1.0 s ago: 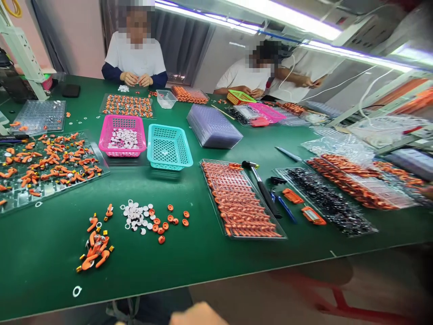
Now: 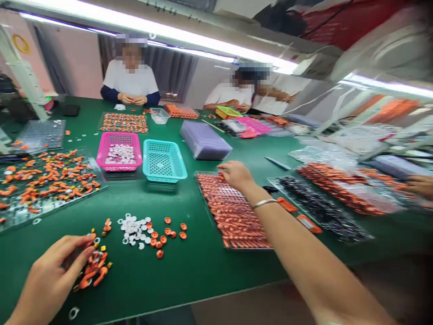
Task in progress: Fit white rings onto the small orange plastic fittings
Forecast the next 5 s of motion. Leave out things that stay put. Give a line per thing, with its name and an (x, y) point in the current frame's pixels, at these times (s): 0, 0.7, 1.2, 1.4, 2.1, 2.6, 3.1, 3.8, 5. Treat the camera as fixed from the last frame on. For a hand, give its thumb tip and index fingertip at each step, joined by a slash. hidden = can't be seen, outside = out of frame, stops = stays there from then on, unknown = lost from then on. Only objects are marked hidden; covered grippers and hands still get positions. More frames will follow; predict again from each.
curved orange plastic fitting: (106, 227) (128, 257) (143, 279) (145, 284) (155, 294) (160, 290) (159, 289) (155, 290) (151, 297)
right hand: (213, 169)/(213, 167) (141, 262)/(128, 262) (151, 281)/(145, 279) (156, 285)/(144, 281) (153, 289)/(145, 293) (153, 286)/(155, 300) (146, 284)/(151, 298) (144, 286)/(149, 299) (144, 295)/(148, 305)

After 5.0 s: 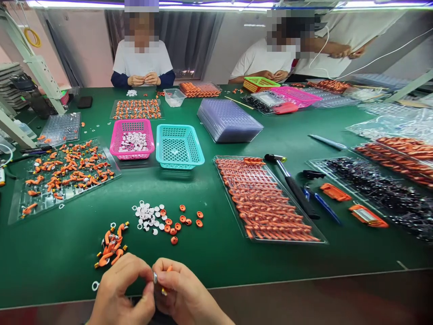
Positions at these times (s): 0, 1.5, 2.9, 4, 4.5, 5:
curved orange plastic fitting: (166, 275) (188, 267) (178, 280) (179, 292) (193, 284) (211, 255)
small white plastic disc: (155, 231) (159, 247) (162, 282) (161, 289) (178, 279) (198, 251)
left hand: (145, 279)/(151, 289) (151, 245)/(155, 254) (162, 288)/(164, 282) unknown
right hand: (156, 276)/(161, 284) (175, 265)/(179, 274) (166, 280)/(173, 288) (167, 291)/(164, 296) (181, 281)/(182, 292) (202, 248)/(201, 260)

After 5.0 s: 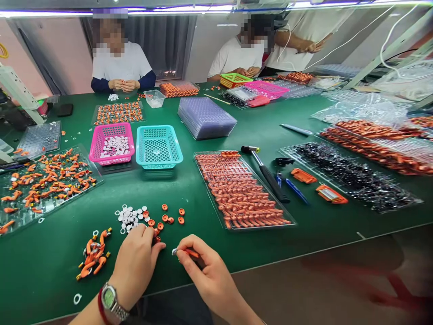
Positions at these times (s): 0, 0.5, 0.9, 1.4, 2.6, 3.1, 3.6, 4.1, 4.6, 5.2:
curved orange plastic fitting: (189, 254) (168, 266) (164, 282) (163, 280) (160, 287) (159, 296) (139, 289) (139, 292) (145, 301) (141, 299)
small white plastic disc: (174, 252) (155, 264) (148, 284) (147, 280) hidden hidden hidden hidden hidden hidden
round orange cap: (157, 240) (149, 255) (141, 270) (141, 281) (142, 288) (137, 288) (132, 289) (133, 292) (139, 303) (133, 299)
left hand: (157, 241)/(157, 244) (143, 253)/(152, 251) (141, 273)/(147, 264) (146, 288)/(150, 280) (138, 293)/(145, 289) (139, 305)/(146, 301) (138, 294)/(137, 288) (141, 297)/(139, 287) (144, 311)/(144, 293) (135, 298)/(138, 286)
right hand: (179, 248)/(180, 259) (159, 261)/(158, 269) (154, 282)/(149, 287) (151, 278)/(156, 288) (146, 286)/(154, 294) (142, 308)/(151, 305) (140, 288)/(142, 289) (136, 288)/(144, 292) (143, 311)/(148, 285) (142, 304)/(146, 286)

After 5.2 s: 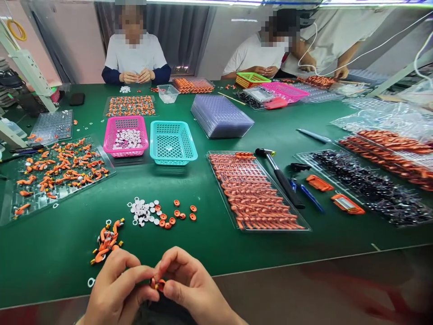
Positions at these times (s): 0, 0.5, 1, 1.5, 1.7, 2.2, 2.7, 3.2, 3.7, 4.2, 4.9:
curved orange plastic fitting: (160, 285) (160, 289) (161, 287) (163, 276) (163, 274) (164, 281) (163, 284) (161, 284) (161, 284) (162, 285) (158, 286)
round orange cap: (154, 284) (158, 290) (160, 281) (162, 273) (162, 271) (163, 278) (163, 281) (161, 282) (161, 281) (161, 286) (158, 284)
left hand: (153, 284)/(155, 273) (159, 297)/(161, 279) (150, 281)/(159, 276) (145, 279)/(157, 278) (145, 280)/(157, 277) (146, 281)/(160, 276) (145, 285)/(160, 280) (145, 287)/(161, 287) (143, 285)/(157, 283) (151, 287)/(161, 277) (145, 274)/(156, 274)
right hand: (164, 289)/(162, 273) (165, 293)/(164, 275) (165, 292)/(166, 277) (169, 276)/(165, 269) (170, 271)/(165, 269) (165, 286)/(160, 268) (165, 289)/(162, 275) (160, 291)/(161, 278) (163, 288)/(162, 277) (162, 295)/(166, 279) (164, 298)/(156, 276)

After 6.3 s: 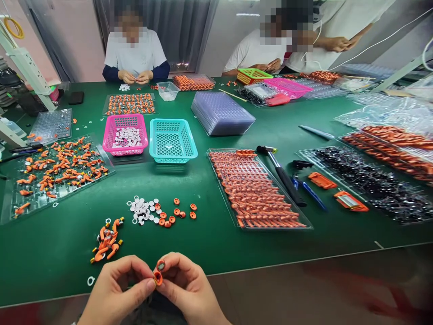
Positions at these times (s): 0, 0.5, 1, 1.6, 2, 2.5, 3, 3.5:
left hand: (158, 279)/(152, 284) (160, 279)/(152, 284) (156, 285)/(164, 287) (145, 279)/(158, 271) (146, 276)/(160, 271) (152, 277)/(162, 274) (148, 277)/(160, 276) (149, 283)/(161, 274)
right hand: (153, 298)/(162, 273) (154, 294)/(161, 278) (156, 288)/(160, 287) (162, 285)/(158, 280) (164, 280)/(155, 277) (164, 285)/(160, 283) (165, 282)/(159, 279) (163, 285)/(161, 278)

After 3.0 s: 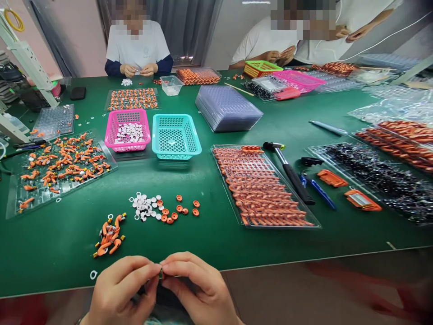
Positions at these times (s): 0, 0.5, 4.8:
curved orange plastic fitting: (162, 274) (162, 272) (237, 148)
left hand: (150, 272)/(162, 272) (151, 278)/(163, 270) (111, 235)/(111, 222)
right hand: (166, 277)/(160, 274) (164, 280)/(162, 274) (226, 139)/(226, 136)

